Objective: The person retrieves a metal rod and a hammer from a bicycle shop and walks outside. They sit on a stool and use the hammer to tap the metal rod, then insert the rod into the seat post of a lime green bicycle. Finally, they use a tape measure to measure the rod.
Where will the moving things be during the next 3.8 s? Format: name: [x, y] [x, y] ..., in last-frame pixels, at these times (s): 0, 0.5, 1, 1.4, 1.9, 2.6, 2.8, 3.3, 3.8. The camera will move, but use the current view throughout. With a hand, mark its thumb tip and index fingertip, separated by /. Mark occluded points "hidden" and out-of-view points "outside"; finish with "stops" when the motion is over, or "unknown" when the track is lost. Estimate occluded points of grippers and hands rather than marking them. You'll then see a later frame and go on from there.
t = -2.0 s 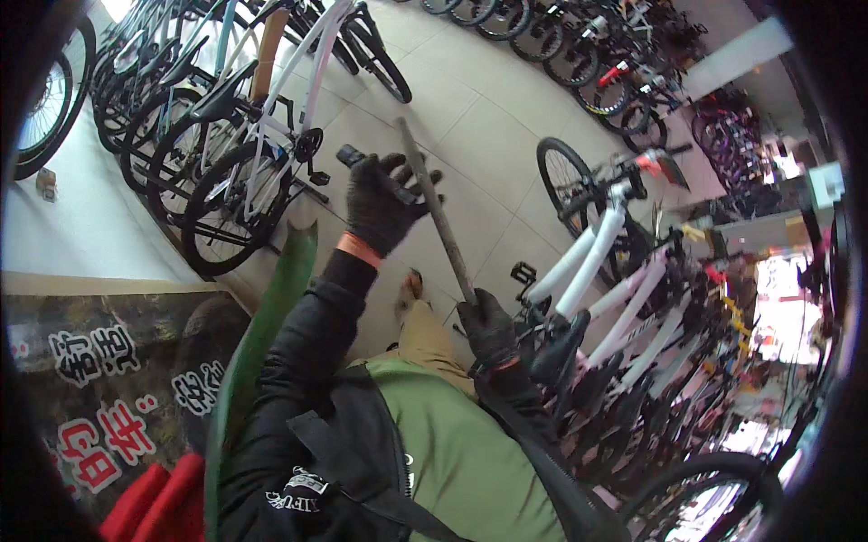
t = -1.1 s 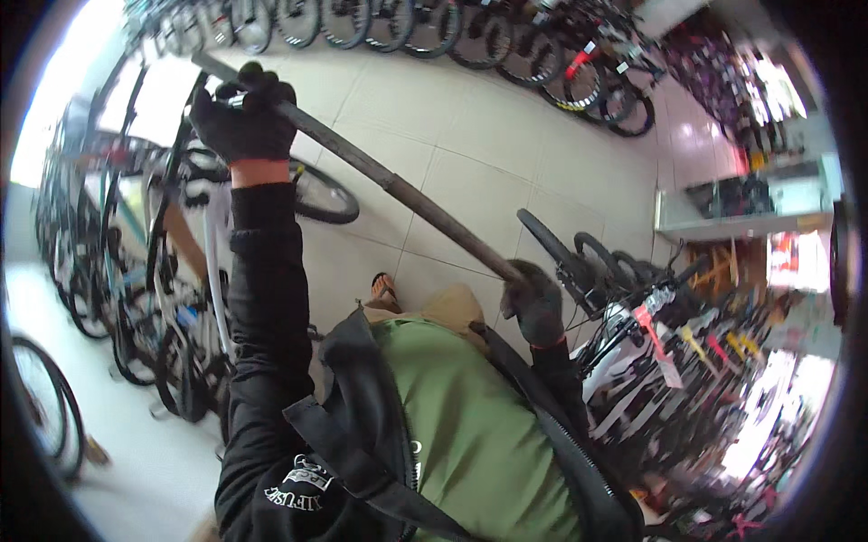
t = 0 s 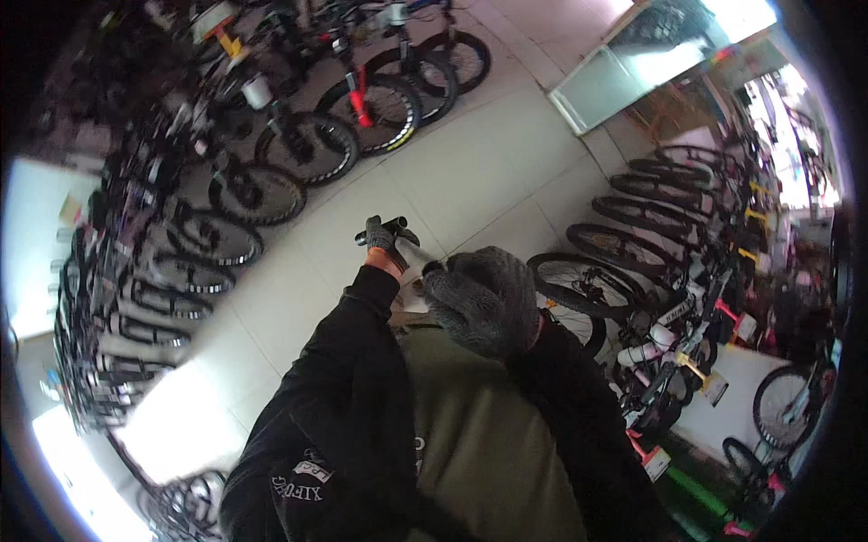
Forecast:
long metal pipe: [415, 260] [555, 89] [587, 1] outside outside outside outside outside outside
short black metal tool: [381, 230] [494, 70] outside outside outside outside outside outside outside
left hand: [376, 212]/[401, 220] [475, 52]/[491, 64] outside outside outside outside outside outside outside
right hand: [432, 295]/[431, 269] [632, 127]/[644, 119] [656, 55]/[655, 58] [619, 17]/[617, 20] outside outside outside outside outside

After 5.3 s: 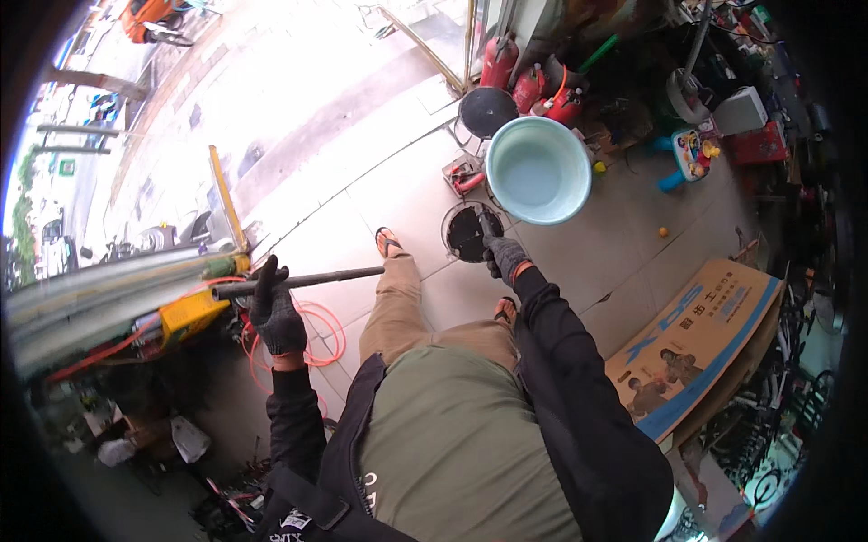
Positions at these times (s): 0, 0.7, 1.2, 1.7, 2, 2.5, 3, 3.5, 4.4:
long metal pipe: [306, 280] [257, 128] [252, 56] [210, 24] [189, 21] [182, 64] [163, 210] [154, 388] [248, 482]
left hand: [279, 284]/[272, 262] [239, 140]/[240, 128] [226, 66]/[226, 56] [162, 29]/[162, 24] [147, 38]/[158, 25] [138, 107]/[148, 91] [134, 280]/[124, 256] [155, 410]/[159, 399] [243, 478]/[244, 478]
right hand: [484, 236]/[485, 246] [470, 192]/[475, 189] [414, 134]/[428, 132] [287, 24]/[302, 23] [252, 8]/[268, 7] [251, 11]/[258, 5] [197, 91]/[205, 98] [195, 239]/[205, 241] [182, 395]/[186, 392]

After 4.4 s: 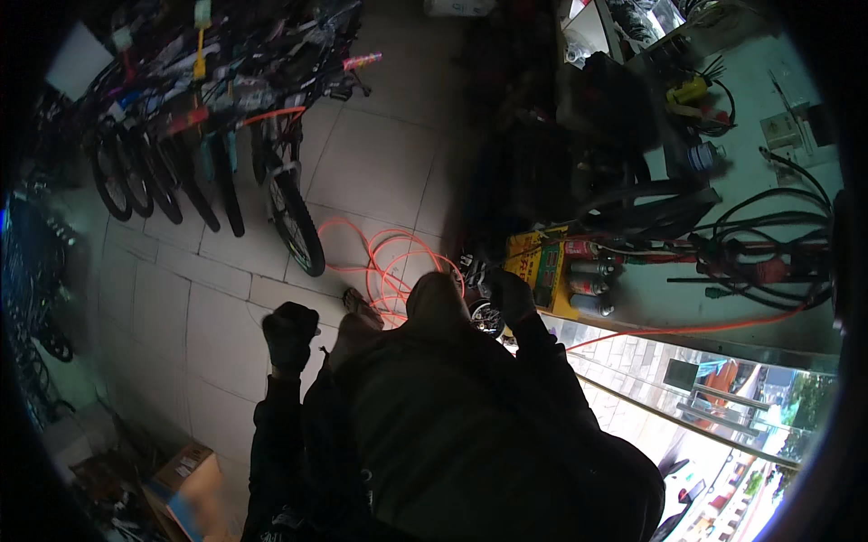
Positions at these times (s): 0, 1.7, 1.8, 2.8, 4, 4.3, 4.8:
long metal pipe: [298, 329] [381, 188] [382, 189] [361, 263] outside outside outside
wooden-handled hammer: hidden hidden hidden [444, 178] [338, 524] [358, 537] outside
left hand: [310, 315]/[308, 322] [390, 188]/[388, 193] [391, 189]/[389, 194] [352, 254]/[359, 263] outside outside outside
right hand: [495, 276]/[490, 284] [495, 187]/[495, 194] [498, 193]/[498, 199] [458, 190]/[466, 194] [341, 524]/[334, 519] [366, 539]/[353, 531] outside

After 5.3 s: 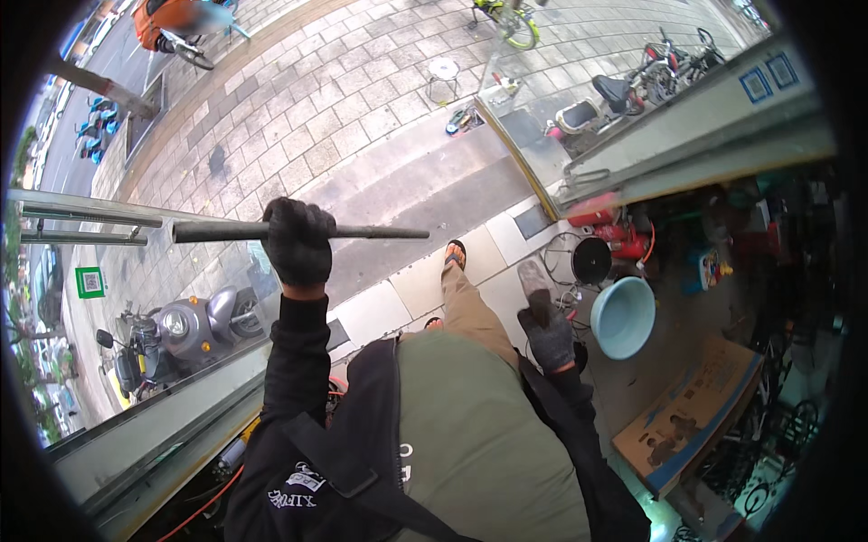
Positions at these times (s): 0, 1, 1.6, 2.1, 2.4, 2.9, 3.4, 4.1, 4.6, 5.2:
long metal pipe: [315, 232] [318, 6] outside outside outside outside [451, 16] [465, 16] [471, 14] [480, 13]
wooden-handled hammer: [541, 306] [425, 58] [436, 37] [450, 25] [466, 34] [470, 50] [448, 70] [479, 63] [476, 44] [487, 42]
left hand: [280, 211]/[295, 232] outside/[313, 4] outside outside outside outside [453, 12]/[452, 15] [471, 12]/[471, 16] [476, 9]/[474, 13] [486, 9]/[485, 11]
right hand: [522, 317]/[530, 311] [412, 62]/[421, 67] [426, 36]/[432, 41] [444, 24]/[449, 28] [461, 30]/[464, 36] [468, 47]/[470, 51] [446, 69]/[449, 73] [480, 56]/[481, 59] [473, 39]/[474, 43] [485, 37]/[487, 40]

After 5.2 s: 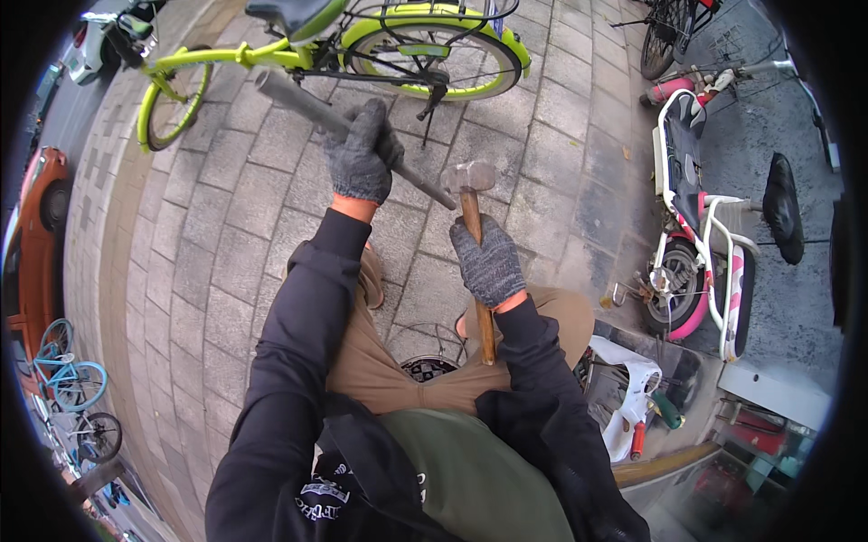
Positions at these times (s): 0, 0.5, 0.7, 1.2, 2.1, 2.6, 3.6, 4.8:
long metal pipe: [366, 145] [385, 129] [394, 127] [359, 115] [330, 122] [370, 136] [454, 161] [471, 204]
wooden-handled hammer: [476, 244] [495, 206] [473, 215] [458, 226] [455, 233] [495, 253] [543, 249] [507, 260]
left hand: [378, 102]/[378, 116] [415, 105]/[412, 121] [421, 99]/[418, 116] [377, 77]/[376, 92] [323, 79]/[324, 105] [259, 94]/[269, 122] [435, 126]/[443, 137] [479, 175]/[485, 188]
right hand: [456, 228]/[464, 226] [482, 201]/[484, 198] [465, 215]/[470, 204] [450, 219]/[453, 212] [448, 221]/[452, 216] [492, 224]/[489, 231] [523, 242]/[532, 207] [473, 236]/[483, 210]

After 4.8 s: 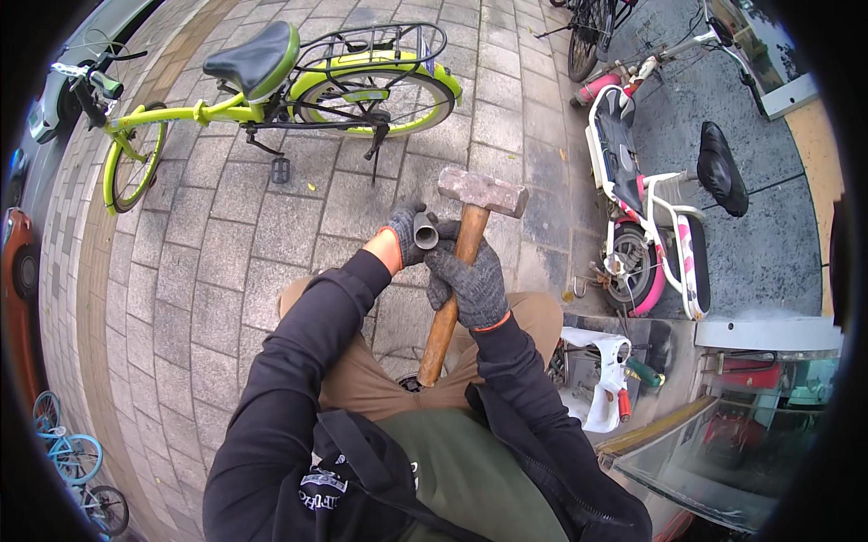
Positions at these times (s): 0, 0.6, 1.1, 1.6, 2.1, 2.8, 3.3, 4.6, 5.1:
long metal pipe: [423, 230] [417, 209] [382, 167] [382, 167] [379, 171] [381, 176] [357, 168] [318, 177] [351, 190]
wooden-handled hammer: [461, 268] [483, 264] [510, 280] [505, 279] [475, 277] [432, 289] [420, 294] stops
left hand: [426, 204]/[433, 214] [396, 176]/[411, 185] [367, 148]/[380, 146] [376, 160]/[387, 155] [370, 159]/[386, 155] [407, 168]/[411, 166] [384, 161]/[392, 160] [288, 141]/[302, 175] [300, 137]/[300, 166]
right hand: [430, 256]/[435, 233] [474, 253]/[471, 235] [511, 243]/[504, 243] [517, 233]/[507, 250] [466, 255]/[468, 262] [420, 303]/[432, 300] [456, 208]/[468, 184] [437, 234]/[450, 233] [441, 236]/[445, 226]

